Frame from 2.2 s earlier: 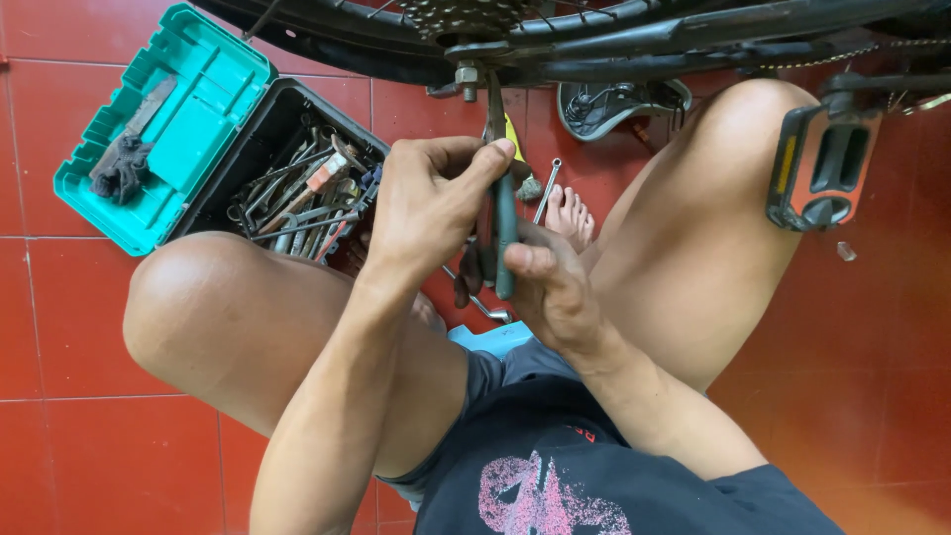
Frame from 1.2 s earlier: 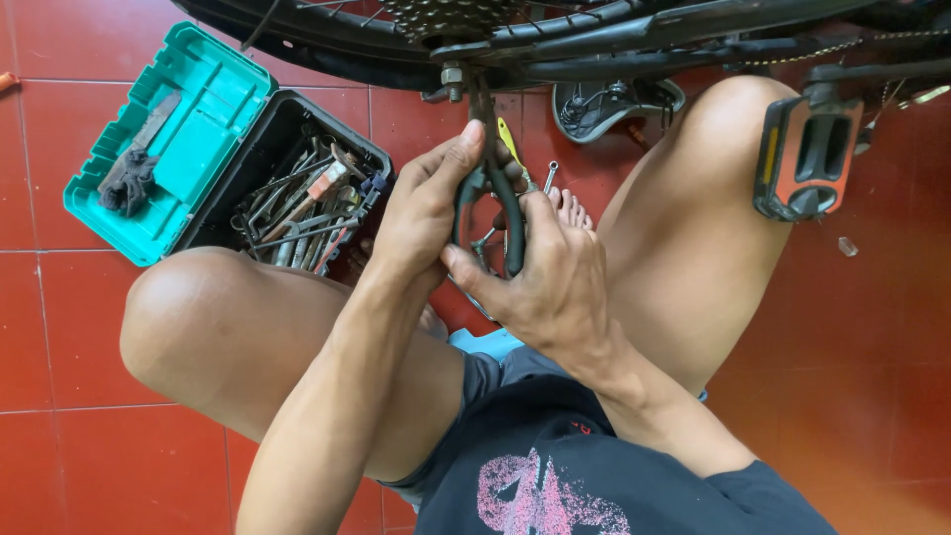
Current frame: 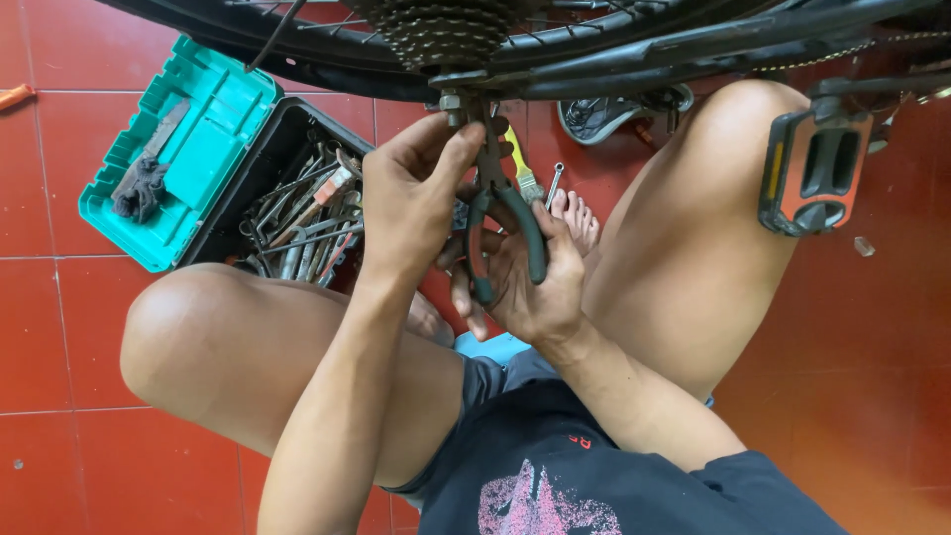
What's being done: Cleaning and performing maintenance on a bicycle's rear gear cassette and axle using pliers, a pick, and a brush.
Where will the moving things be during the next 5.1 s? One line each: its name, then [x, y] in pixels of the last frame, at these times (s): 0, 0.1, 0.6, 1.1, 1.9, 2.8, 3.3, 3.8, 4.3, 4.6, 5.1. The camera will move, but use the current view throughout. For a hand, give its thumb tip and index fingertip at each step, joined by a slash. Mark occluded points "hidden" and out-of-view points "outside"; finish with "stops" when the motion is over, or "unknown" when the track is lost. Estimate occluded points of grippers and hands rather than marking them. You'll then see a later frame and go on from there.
needle-nose pliers with dark green and red handles: [493, 193] [492, 187] [488, 188] [503, 183] [539, 197] [534, 180] [522, 179] [530, 175] [532, 177] [518, 180] [493, 174]
bicycle rear gear cassette: [446, 30] [446, 30] [446, 30] [446, 30] [446, 30] [446, 30] [449, 28] [446, 39] [473, 1] [458, 15] outside
left hand: [477, 134]/[477, 116] [476, 130]/[476, 113] [465, 129]/[471, 126] [448, 128]/[450, 112] [449, 119]/[468, 119] [461, 101]/[478, 112] [426, 96]/[436, 93] [427, 111]/[420, 80] [386, 99]/[375, 31] [393, 121]/[389, 46] [413, 122]/[403, 5]
right hand: [546, 200]/[466, 196] [544, 197]/[464, 195] [532, 211]/[474, 219] [495, 232]/[520, 174] [570, 229]/[519, 195] [557, 215]/[511, 190] [545, 216]/[501, 192] [548, 221]/[506, 199] [546, 219]/[504, 195] [539, 227]/[485, 201] [491, 224]/[469, 193]

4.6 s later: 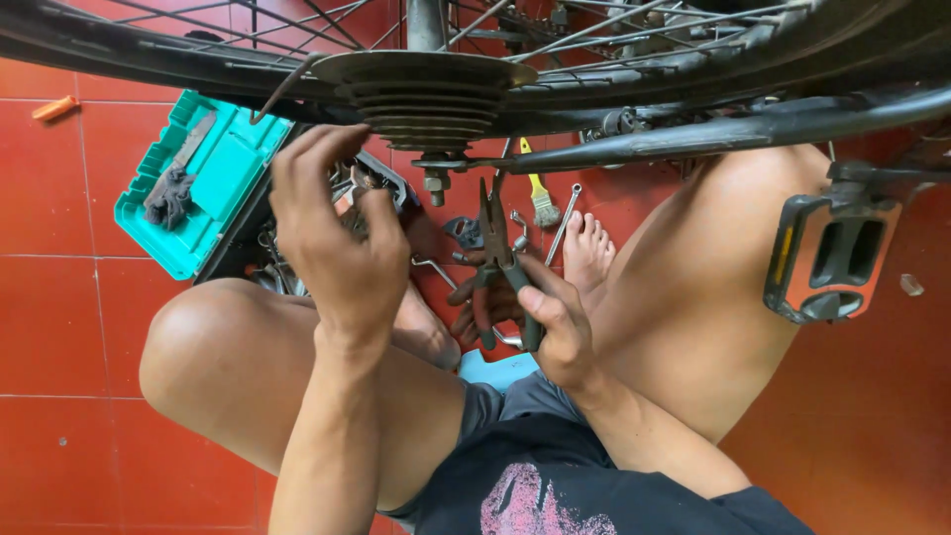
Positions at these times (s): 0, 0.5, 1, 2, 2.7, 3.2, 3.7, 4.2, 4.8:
needle-nose pliers with dark green and red handles: [498, 263] [474, 252] [469, 252] hidden hidden hidden hidden [451, 336] [451, 336]
yellow-handled paintbrush: [536, 186] [536, 186] [536, 186] [536, 186] [536, 186] [531, 180] [526, 175] [521, 169] [514, 192]
bicycle rear gear cassette: [428, 110] [422, 112] [426, 112] [395, 123] [383, 131] [375, 131] [392, 151] [428, 143] [432, 121]
left hand: [372, 197]/[361, 133] [388, 208]/[363, 112] [399, 214]/[376, 108] [407, 218]/[364, 124] [399, 240]/[327, 147] [405, 238]/[308, 143] [402, 238]/[352, 168] [401, 228]/[373, 139] [426, 235]/[386, 164]
right hand: [527, 294]/[476, 258] [480, 284]/[460, 248] [469, 281]/[453, 256] [481, 281]/[489, 261] [475, 187]/[469, 170] [487, 179]/[469, 172] [478, 196]/[462, 188] [513, 185]/[527, 179] [512, 201]/[523, 189]

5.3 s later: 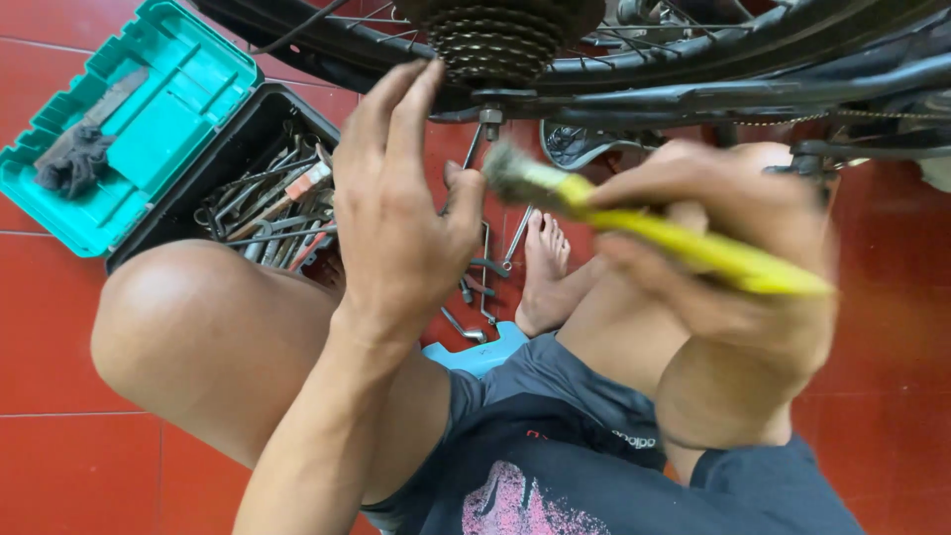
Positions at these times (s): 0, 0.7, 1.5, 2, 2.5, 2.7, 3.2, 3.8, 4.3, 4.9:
yellow-handled paintbrush: [646, 226] [636, 215] hidden hidden [450, 187] stops
thin metal pick with orange collar: [630, 177] [630, 177] [630, 177] [630, 177] [630, 177] [630, 177] [632, 165] [593, 232] [669, 323] [651, 176]
bicycle rear gear cassette: [493, 42] [492, 45] [484, 75] hidden hidden hidden [490, 64] [494, 50] [521, 29] [492, 62]
left hand: [461, 176]/[438, 68] [469, 186]/[476, 61] [455, 169]/[437, 62] [465, 172]/[446, 75] [457, 177]/[425, 86] [453, 171]/[439, 79] [455, 167]/[437, 56] [453, 161]/[435, 71] [469, 133]/[508, 11] [481, 143]/[459, 29]
right hand: [600, 263]/[596, 199] [579, 233]/[585, 196] [509, 217]/[507, 211] [453, 269]/[449, 263] [474, 221]/[462, 210] [492, 238]/[494, 240] [571, 165]/[574, 167] [571, 230]/[582, 234] [878, 460]/[665, 290] [634, 169]/[657, 170]

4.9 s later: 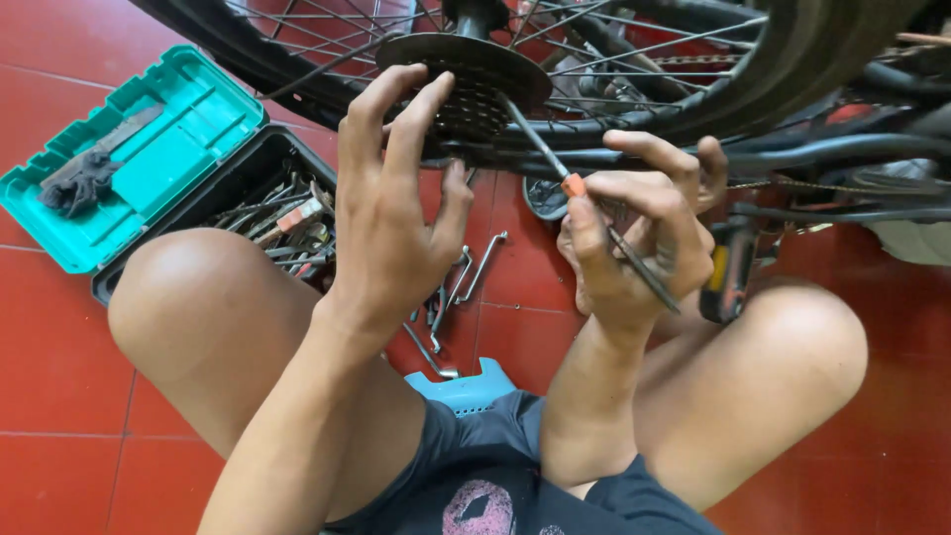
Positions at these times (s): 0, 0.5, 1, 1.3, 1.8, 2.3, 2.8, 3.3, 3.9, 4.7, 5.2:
thin metal pick with orange collar: [588, 202] [597, 182] [600, 184] [601, 180] [605, 178] [601, 182] [605, 178] [605, 176] [602, 179] [604, 177] [607, 173]
bicycle rear gear cassette: [468, 106] [479, 96] [474, 94] [472, 89] [482, 89] [478, 98] [471, 97] [473, 90] stops
left hand: [456, 168]/[444, 77] [455, 164]/[452, 79] [454, 185]/[471, 95] [428, 171]/[415, 87] [449, 183]/[450, 93] [451, 185]/[453, 82] [437, 188]/[410, 98] [433, 178]/[401, 77] [454, 195]/[444, 84] [451, 189]/[420, 84] [431, 179]/[403, 88]
right hand: [574, 194]/[589, 193] [599, 172]/[615, 177] [599, 181]/[617, 181] [595, 174]/[615, 181] [600, 173]/[619, 178] [590, 172]/[615, 177] [595, 172]/[619, 177] stops

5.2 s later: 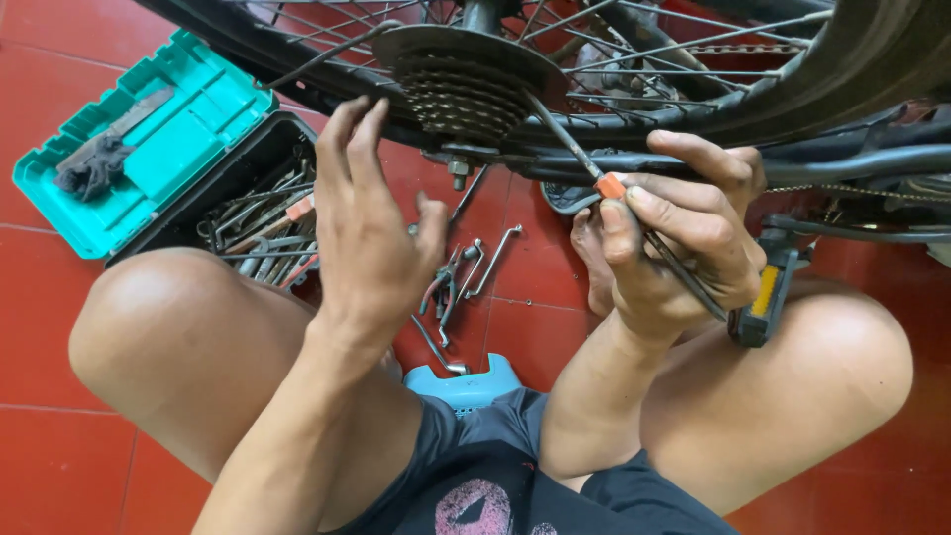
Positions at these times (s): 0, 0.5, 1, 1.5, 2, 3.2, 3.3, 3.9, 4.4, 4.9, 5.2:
thin metal pick with orange collar: [621, 201] [622, 205] [618, 211] [630, 216] [630, 216] [631, 214] [633, 215] [628, 211] [632, 209] [636, 213] [627, 213]
left hand: [423, 200]/[382, 106] [457, 214]/[463, 118] [446, 215]/[464, 113] [448, 216]/[456, 133] [443, 220]/[446, 111] [436, 204]/[384, 105] [448, 206]/[427, 112] [460, 214]/[456, 109] [459, 220]/[439, 106] [447, 213]/[411, 104] [449, 220]/[436, 109]

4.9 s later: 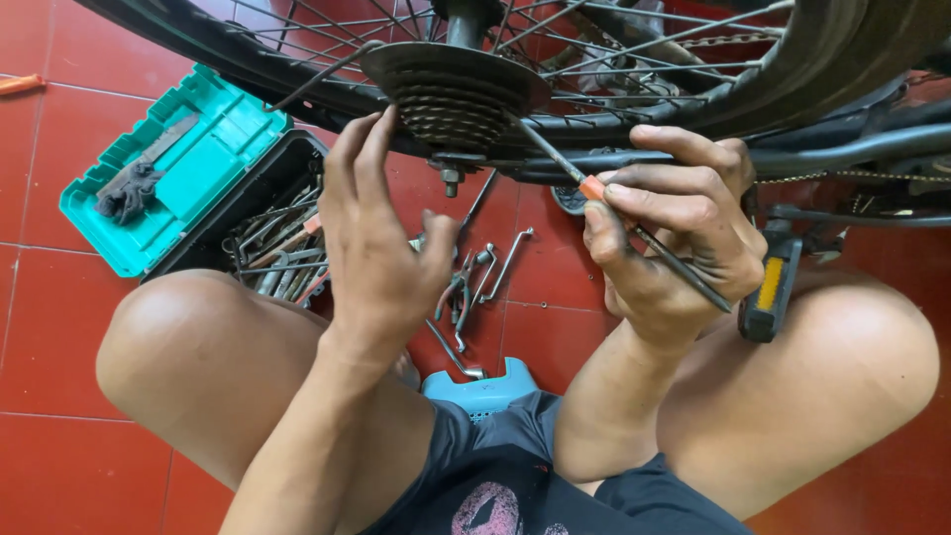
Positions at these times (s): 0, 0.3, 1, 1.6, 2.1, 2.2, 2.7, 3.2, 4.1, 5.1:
left hand: [436, 219]/[388, 114] [438, 226]/[413, 118] [438, 225]/[428, 128] [423, 226]/[391, 114] [427, 215]/[379, 120] [428, 215]/[370, 130] [434, 214]/[364, 122] [445, 220]/[427, 117] [465, 234]/[398, 117] [464, 224]/[456, 119]

